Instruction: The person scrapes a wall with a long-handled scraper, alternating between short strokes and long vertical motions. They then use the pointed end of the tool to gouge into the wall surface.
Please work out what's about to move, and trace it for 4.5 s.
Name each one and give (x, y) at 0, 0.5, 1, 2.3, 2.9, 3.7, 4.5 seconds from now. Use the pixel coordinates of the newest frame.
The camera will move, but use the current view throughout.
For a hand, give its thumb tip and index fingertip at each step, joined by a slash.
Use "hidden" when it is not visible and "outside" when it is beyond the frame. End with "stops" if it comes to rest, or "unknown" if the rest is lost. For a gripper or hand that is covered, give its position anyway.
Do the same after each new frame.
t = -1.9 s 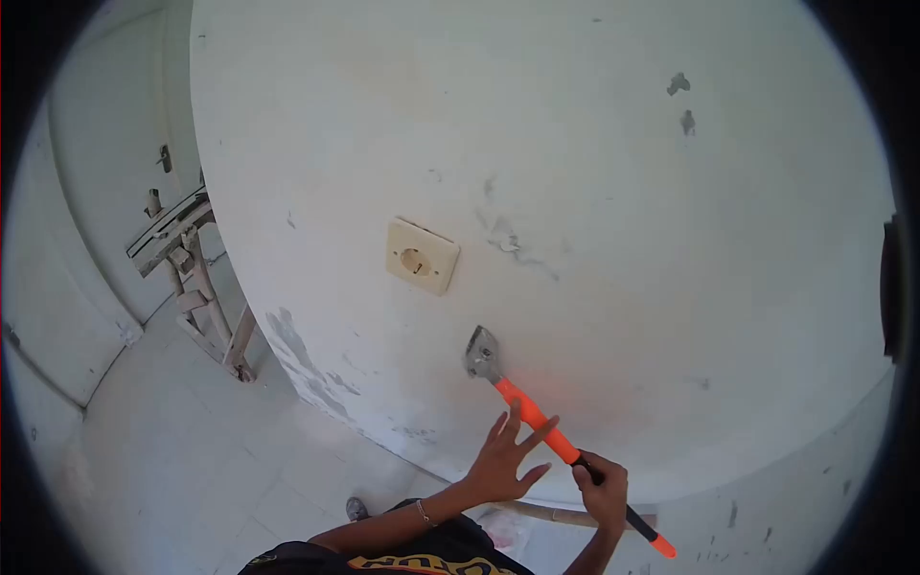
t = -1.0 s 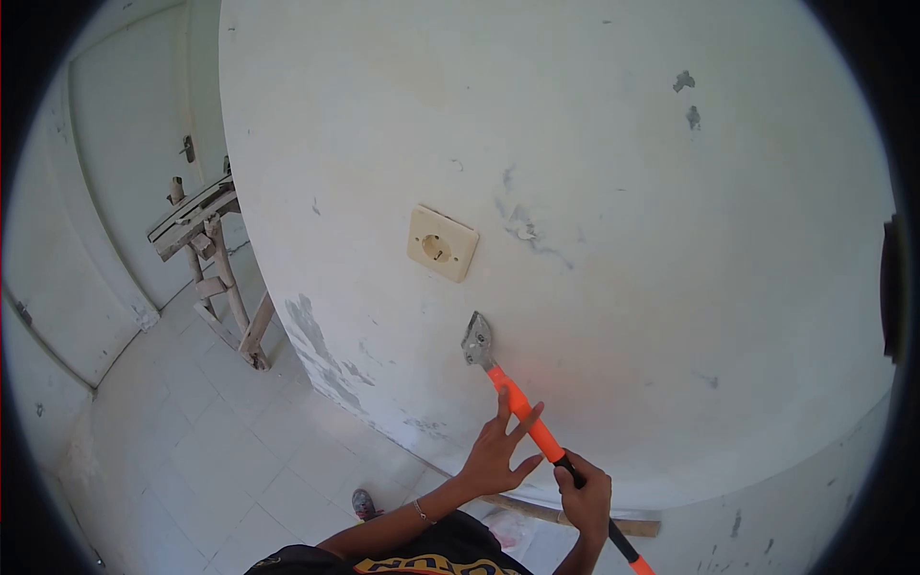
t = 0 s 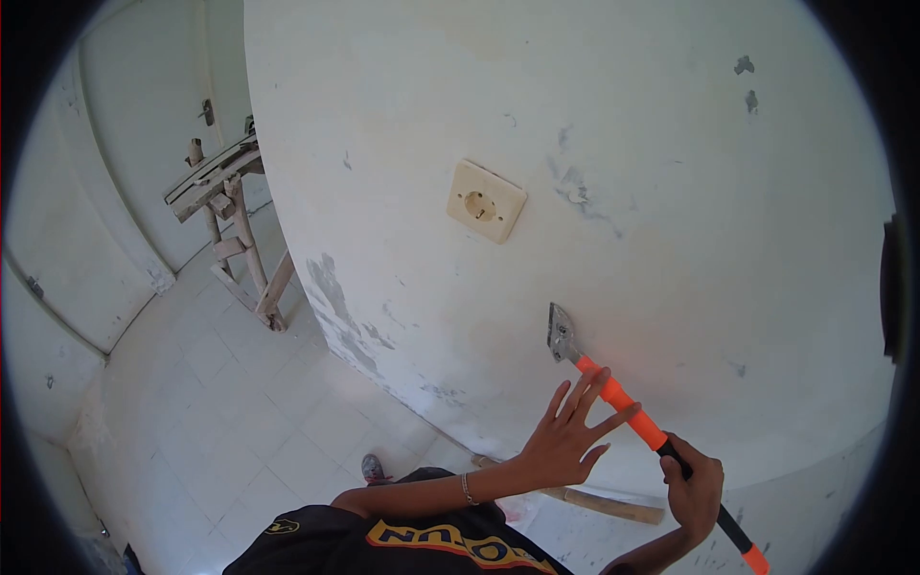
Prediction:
orange and black long-handled scraper: (648, 433) (628, 415) (626, 417) (616, 410) (588, 403) (619, 413) (600, 400)
left hand: (606, 440)/(635, 404) (607, 417)/(606, 383) (602, 418)/(601, 387) (597, 414)/(591, 379) (575, 407)/(567, 373) (601, 417)/(593, 379) (582, 407)/(574, 372)
right hand: (666, 463)/(671, 440) (648, 435)/(652, 412) (645, 438)/(649, 412) (634, 436)/(635, 403) (608, 425)/(607, 398) (639, 436)/(636, 409) (619, 422)/(617, 394)

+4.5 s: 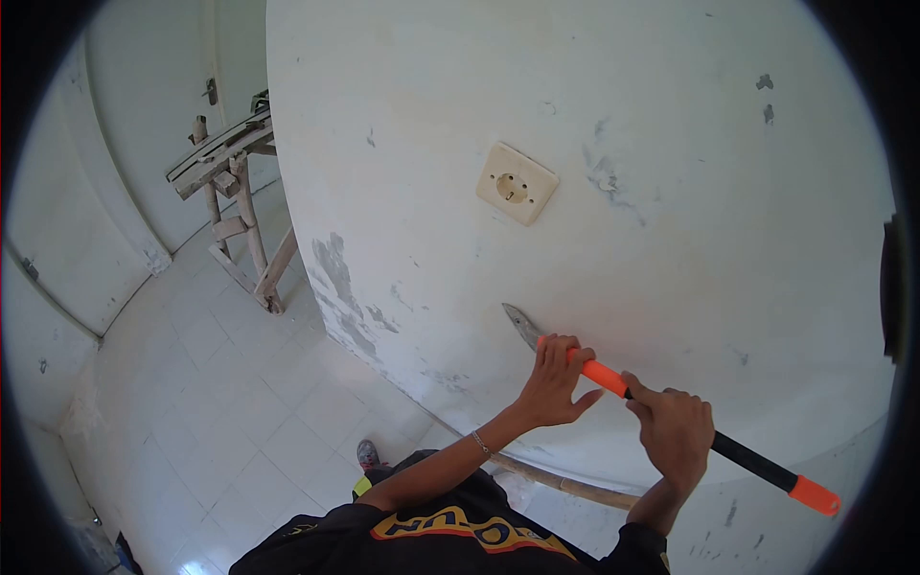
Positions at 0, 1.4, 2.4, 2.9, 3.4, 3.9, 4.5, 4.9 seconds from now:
orange and black long-handled scraper: (615, 382) (617, 381) (576, 369) (590, 364) (557, 369) (606, 368) (600, 353) (593, 356)
left hand: (596, 390)/(589, 356) (596, 394)/(585, 355) (569, 381)/(552, 345) (581, 380)/(564, 342) (554, 381)/(538, 346) (594, 377)/(582, 335) (585, 369)/(573, 327) (579, 366)/(566, 327)
right hand: (635, 403)/(633, 376) (632, 398)/(628, 373) (602, 388)/(590, 368) (618, 377)/(603, 360) (583, 381)/(573, 366) (644, 393)/(627, 368) (645, 370)/(627, 345) (635, 372)/(621, 346)

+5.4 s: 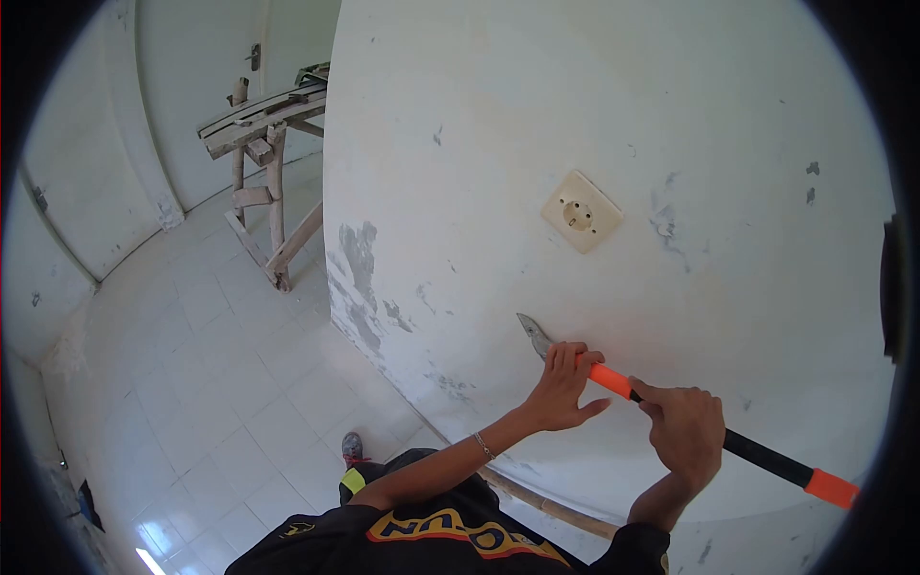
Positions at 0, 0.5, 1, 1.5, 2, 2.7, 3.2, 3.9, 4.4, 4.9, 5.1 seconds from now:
orange and black long-handled scraper: (622, 385) (630, 389) (601, 390) (603, 463) (624, 466) (654, 444) (646, 445) (599, 468) (612, 500) (636, 507) (632, 506)
left hand: (607, 397)/(599, 357) (610, 405)/(604, 364) (584, 401)/(579, 364) (584, 454)/(597, 430) (617, 489)/(650, 476) (678, 467)/(698, 438) (664, 453)/(687, 437) (611, 487)/(628, 472) (606, 523)/(625, 510) (629, 524)/(653, 511) (633, 520)/(656, 506)
right hand: (654, 405)/(641, 385) (661, 402)/(650, 384) (627, 407)/(617, 384) (606, 486)/(617, 467) (605, 495)/(615, 478) (633, 467)/(631, 452) (627, 466)/(620, 462) (587, 487)/(582, 481) (598, 513)/(587, 512) (624, 518)/(614, 522) (623, 513)/(612, 515)

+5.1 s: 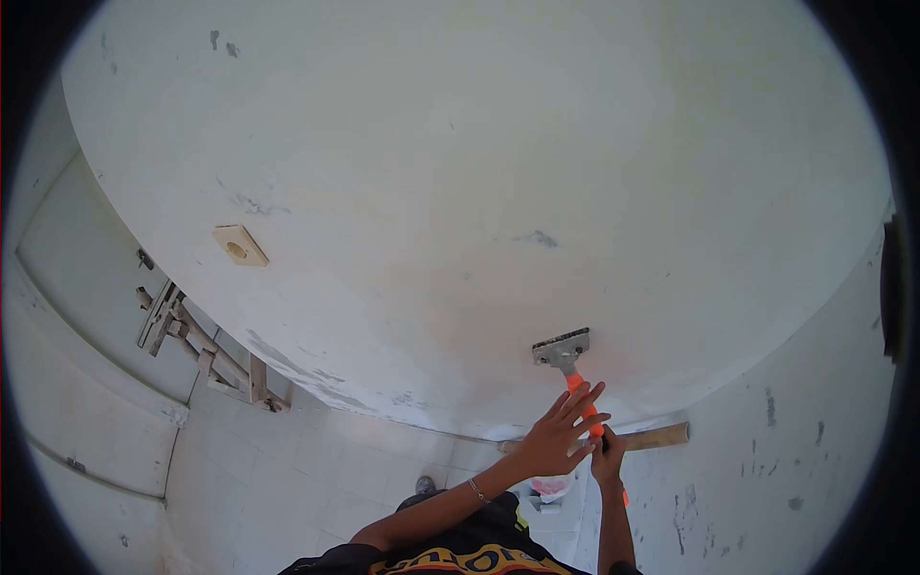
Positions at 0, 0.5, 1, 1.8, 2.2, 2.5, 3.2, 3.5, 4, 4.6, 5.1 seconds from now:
orange and black long-handled scraper: (594, 424) (581, 436) (592, 433) (589, 433) (585, 439) (580, 446) (578, 436) (577, 439) (566, 441) (552, 430) (560, 432)
left hand: (589, 445)/(608, 415) (582, 459)/(595, 433) (585, 465)/(598, 438) (570, 485)/(577, 471) (560, 488)/(565, 476) (562, 491)/(564, 485) (555, 481)/(554, 479) (554, 487)/(551, 485) (547, 476)/(544, 476) (533, 475)/(531, 473) (526, 476)/(526, 475)
right hand: (595, 434)/(595, 439) (582, 444)/(579, 439) (591, 441)/(593, 446) (591, 444)/(595, 447) (586, 447)/(590, 451) (579, 455)/(582, 458) (581, 445)/(583, 446) (578, 448)/(581, 449) (567, 451)/(570, 451) (555, 440)/(558, 442) (562, 442)/(564, 444)

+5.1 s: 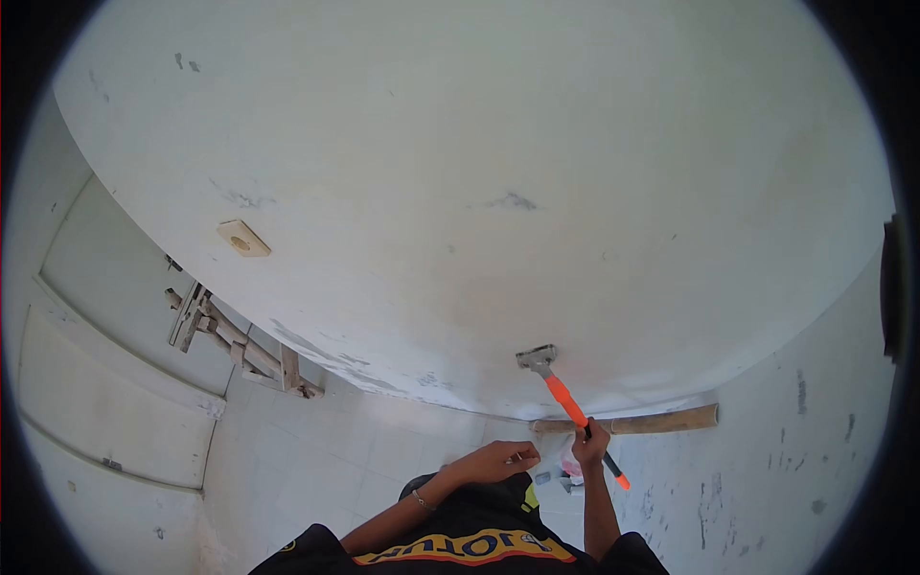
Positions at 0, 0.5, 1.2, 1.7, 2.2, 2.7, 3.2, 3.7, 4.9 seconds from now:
orange and black long-handled scraper: (578, 415) (579, 410) (607, 428) (602, 414) (597, 418) (594, 428) (595, 418) (579, 406) (593, 416)
left hand: (533, 463)/(535, 462) (523, 459)/(524, 458) (537, 467)/(537, 468) (544, 469)/(542, 471) (542, 458)/(541, 459) (547, 471)/(544, 474) (547, 469)/(545, 472) (531, 464)/(526, 465) (557, 457)/(558, 454)
right hand: (579, 426)/(582, 428) (580, 420)/(583, 423) (607, 437)/(609, 444) (605, 428)/(609, 430) (596, 426)/(597, 426) (593, 436)/(595, 441) (595, 425)/(597, 430) (580, 413)/(585, 416) (597, 424)/(598, 429)

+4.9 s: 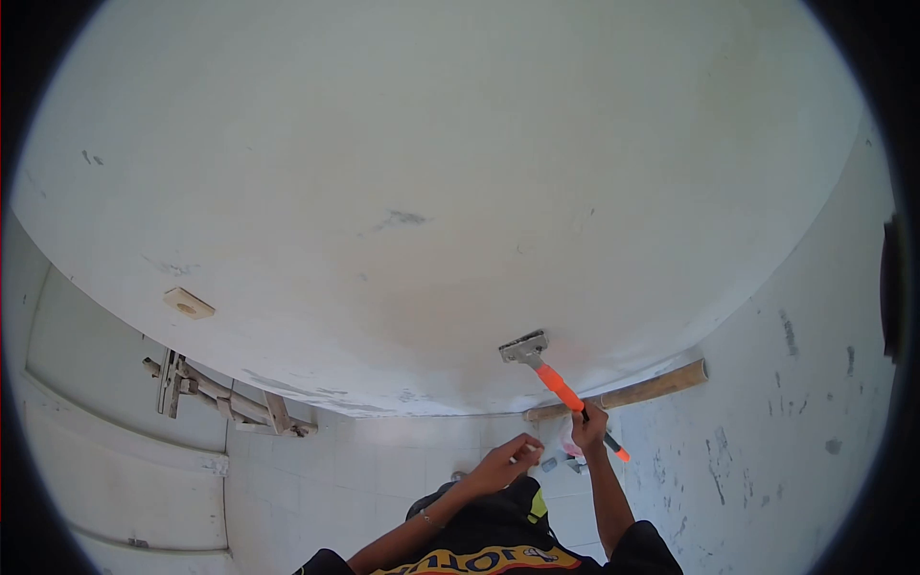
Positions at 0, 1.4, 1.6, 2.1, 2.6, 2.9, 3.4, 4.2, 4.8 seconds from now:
orange and black long-handled scraper: (572, 401) (576, 394) (573, 402) (565, 385) (574, 397) (574, 396) (553, 377) (547, 391) (549, 392)
left hand: (538, 454)/(540, 449) (578, 390)/(570, 390) (576, 391)/(567, 384) (570, 383)/(558, 378) (577, 385)/(564, 381) (577, 383)/(563, 377) (553, 367)/(541, 358) (543, 373)/(532, 367) (547, 375)/(531, 363)
right hand: (577, 410)/(581, 413) (578, 410)/(580, 407) (576, 412)/(576, 410) (568, 403)/(571, 398) (573, 408)/(577, 408) (577, 407)/(579, 407) (557, 393)/(561, 391) (550, 408)/(548, 396) (554, 402)/(551, 384)

